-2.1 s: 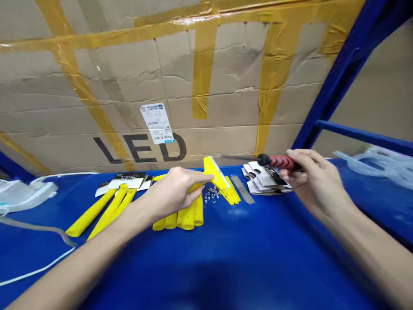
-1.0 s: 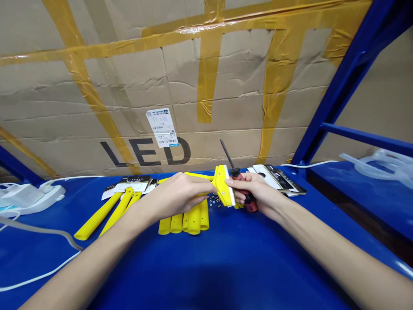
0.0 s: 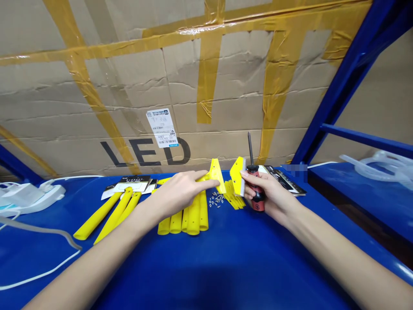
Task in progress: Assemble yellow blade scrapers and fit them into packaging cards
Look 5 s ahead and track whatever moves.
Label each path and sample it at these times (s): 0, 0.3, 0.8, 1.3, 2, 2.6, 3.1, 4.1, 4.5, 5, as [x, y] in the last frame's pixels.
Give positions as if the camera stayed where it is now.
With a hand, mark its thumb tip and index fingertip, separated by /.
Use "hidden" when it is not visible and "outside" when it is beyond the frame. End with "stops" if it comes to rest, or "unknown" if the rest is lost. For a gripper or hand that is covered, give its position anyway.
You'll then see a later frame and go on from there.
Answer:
red and black screwdriver: [254, 181] [253, 183] [229, 189] [243, 186] [259, 177] [252, 184] [250, 179] [251, 180] [266, 174] [270, 173]
yellow scraper handle: [194, 183] [190, 183] [175, 203] [179, 212] stops
yellow clamp plate: [237, 175] [235, 179] [212, 191] [223, 187] [234, 183] [234, 189] hidden hidden hidden hidden
metal scraper blade: [243, 177] [241, 181] [219, 192] [231, 188] [251, 191] [248, 193] hidden hidden hidden hidden
left hand: [189, 185]/[217, 182] [199, 180]/[209, 171] [184, 178]/[181, 174] [198, 170]/[195, 177] [240, 186]/[240, 182] [236, 187]/[235, 193] [216, 177]/[215, 179] [206, 183]/[208, 182] [210, 186]/[214, 189] [208, 187]/[214, 195]
right hand: [237, 174]/[251, 183] [235, 177]/[251, 190] [213, 186]/[224, 195] [224, 184]/[239, 196] [255, 188]/[267, 188] [253, 193]/[261, 193] [246, 187]/[244, 172] [244, 179]/[248, 178] [262, 170]/[266, 171] [264, 169]/[268, 169]

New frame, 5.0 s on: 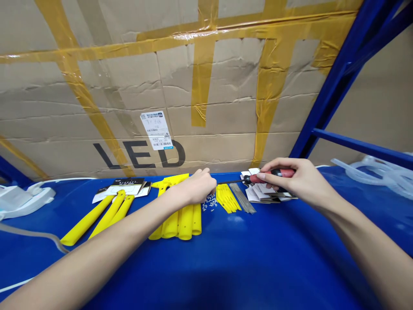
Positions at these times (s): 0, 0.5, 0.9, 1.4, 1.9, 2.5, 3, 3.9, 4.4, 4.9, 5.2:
red and black screwdriver: [261, 177] [227, 181] [144, 205] [135, 191] [164, 182] [205, 178] [251, 182] [274, 181] [300, 173] [314, 173] [303, 174]
yellow scraper handle: [108, 214] [108, 214] [108, 214] [108, 214] [88, 206] [140, 195] [200, 196] [228, 193] [253, 146] [261, 143] [245, 153]
black and white packaging card: [125, 187] [125, 187] [125, 187] [125, 187] [130, 165] [177, 197] [222, 202] [190, 203] [201, 176] [269, 180] [263, 183]
yellow clamp plate: hidden hidden hidden hidden hidden hidden [243, 199] [255, 188] [280, 163] [292, 160] [279, 166]
left hand: [202, 190]/[207, 198] [172, 181]/[181, 182] [106, 195]/[102, 198] [94, 203]/[101, 192] [111, 190]/[114, 175] [150, 198]/[169, 183] [203, 236]/[216, 202] [178, 226]/[187, 189] [201, 196]/[197, 165] [280, 194]/[264, 177] [257, 182]/[247, 184]
right hand: [256, 173]/[260, 174] [232, 174]/[226, 172] [133, 201]/[143, 200] [118, 189]/[128, 192] [144, 181]/[161, 183] [191, 181]/[197, 183] [234, 192]/[247, 192] [254, 193]/[258, 180] [280, 167]/[287, 166] [295, 165]/[299, 162] [283, 170]/[285, 163]

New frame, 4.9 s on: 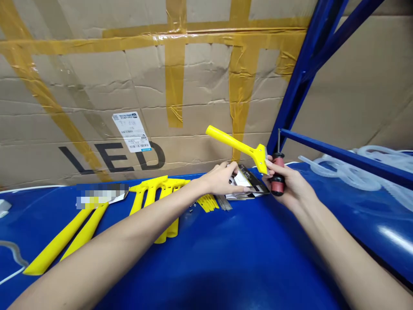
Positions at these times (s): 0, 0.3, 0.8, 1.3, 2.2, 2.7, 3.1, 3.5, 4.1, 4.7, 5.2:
red and black screwdriver: [278, 170] [269, 171] [232, 187] [233, 183] [237, 178] [236, 179] [232, 184] [233, 182] [233, 177] stops
yellow scraper handle: [235, 143] [221, 153] [170, 209] [145, 209] [142, 210] [142, 209] [147, 216] [149, 223] [147, 217] [148, 221] [148, 225]
black and white packaging card: [242, 178] [232, 188] stops
yellow clamp plate: [261, 158] [250, 164] [212, 194] [180, 179] [182, 178] [181, 178] [181, 181] stops
metal scraper blade: hidden hidden [218, 190] [183, 175] [185, 174] [185, 174] hidden hidden hidden hidden hidden
left hand: [251, 191]/[239, 176] [228, 180]/[221, 183] [194, 210]/[206, 208] [176, 192]/[187, 182] [174, 191]/[182, 177] [174, 190]/[181, 177] [179, 192]/[184, 181] [181, 195]/[182, 180] [181, 194]/[185, 182] [182, 194]/[178, 177] [184, 190]/[174, 174]
right hand: [262, 163]/[267, 160] [252, 168]/[256, 161] [216, 196]/[217, 188] [234, 184]/[236, 178] [238, 171]/[242, 173] [237, 172]/[242, 174] [239, 163]/[239, 174] [238, 170]/[240, 166] [241, 171]/[238, 165] [240, 176]/[244, 154] [240, 172]/[243, 158]

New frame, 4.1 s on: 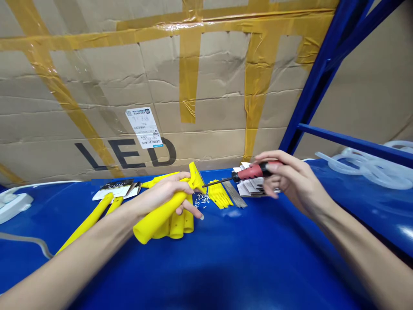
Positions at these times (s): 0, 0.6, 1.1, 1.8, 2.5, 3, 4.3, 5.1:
yellow scraper handle: [164, 212] [164, 216] [165, 220] [164, 224] [163, 219] [166, 226] [166, 228] [169, 229]
yellow clamp plate: [196, 178] [197, 179] [197, 179] [200, 182] [200, 181] [204, 187] [201, 185] [204, 188]
left hand: [198, 190]/[199, 178] [198, 190]/[191, 173] [200, 185]/[187, 170] [202, 189]/[190, 173] [203, 186]/[203, 180] [210, 193]/[201, 182] [204, 189]/[200, 184] [208, 194]/[199, 183]
right hand: [261, 166]/[257, 160] [261, 171]/[264, 148] [262, 167]/[263, 152] [262, 167]/[269, 155] [267, 165]/[277, 155] [263, 162]/[275, 156] [262, 166]/[262, 154] [270, 162]/[265, 159]

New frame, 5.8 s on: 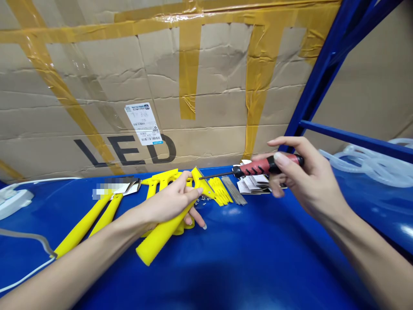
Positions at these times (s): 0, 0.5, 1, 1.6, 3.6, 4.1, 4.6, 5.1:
red and black screwdriver: [256, 167] [256, 165] [259, 167] [258, 169] [229, 175] [240, 180] [236, 183] [244, 179]
yellow scraper handle: [166, 226] [166, 226] [168, 226] [169, 226] hidden [147, 199] [151, 209] [149, 221]
yellow clamp plate: [203, 184] [203, 184] [204, 184] [205, 184] [209, 183] [222, 183] [219, 187] [217, 181]
metal scraper blade: hidden hidden hidden hidden [214, 183] [218, 185] [216, 184] [227, 183]
right hand: [269, 159]/[270, 146] [271, 159]/[271, 146] [266, 164]/[278, 141] [265, 163]/[275, 142] [203, 180]/[217, 184] [216, 178]/[229, 181] [214, 179]/[227, 185] [220, 179]/[232, 185]

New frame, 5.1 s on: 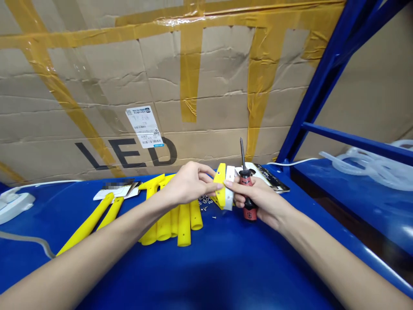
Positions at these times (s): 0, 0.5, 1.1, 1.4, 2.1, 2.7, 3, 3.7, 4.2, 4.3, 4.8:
red and black screwdriver: [247, 183] [247, 174] [239, 180] [232, 186] [238, 182] [239, 180] [239, 179] [229, 192] [207, 197] [189, 195] [146, 196]
metal scraper blade: [229, 188] [240, 191] hidden hidden hidden hidden hidden hidden hidden hidden hidden
yellow scraper with packaging card: [112, 214] [112, 214] [112, 214] [112, 214] [112, 214] [112, 214] [112, 214] [112, 214] [112, 214] [112, 214] [85, 241]
left hand: [223, 187]/[219, 180] [231, 186]/[225, 183] [211, 187]/[218, 180] [207, 195]/[216, 182] [214, 195]/[219, 182] [214, 206]/[214, 210] [201, 191]/[203, 192] [191, 209]/[196, 204] [138, 182]/[139, 187] [118, 195]/[115, 193] [109, 214]/[102, 212]
right hand: [222, 183]/[235, 189] [238, 184]/[244, 184] [233, 191]/[237, 192] [229, 197]/[231, 197] [234, 195]/[237, 194] [234, 189]/[232, 185] [228, 188]/[229, 178] [208, 195]/[212, 191] [185, 201]/[191, 196] [171, 200]/[175, 196] [126, 203]/[133, 200]

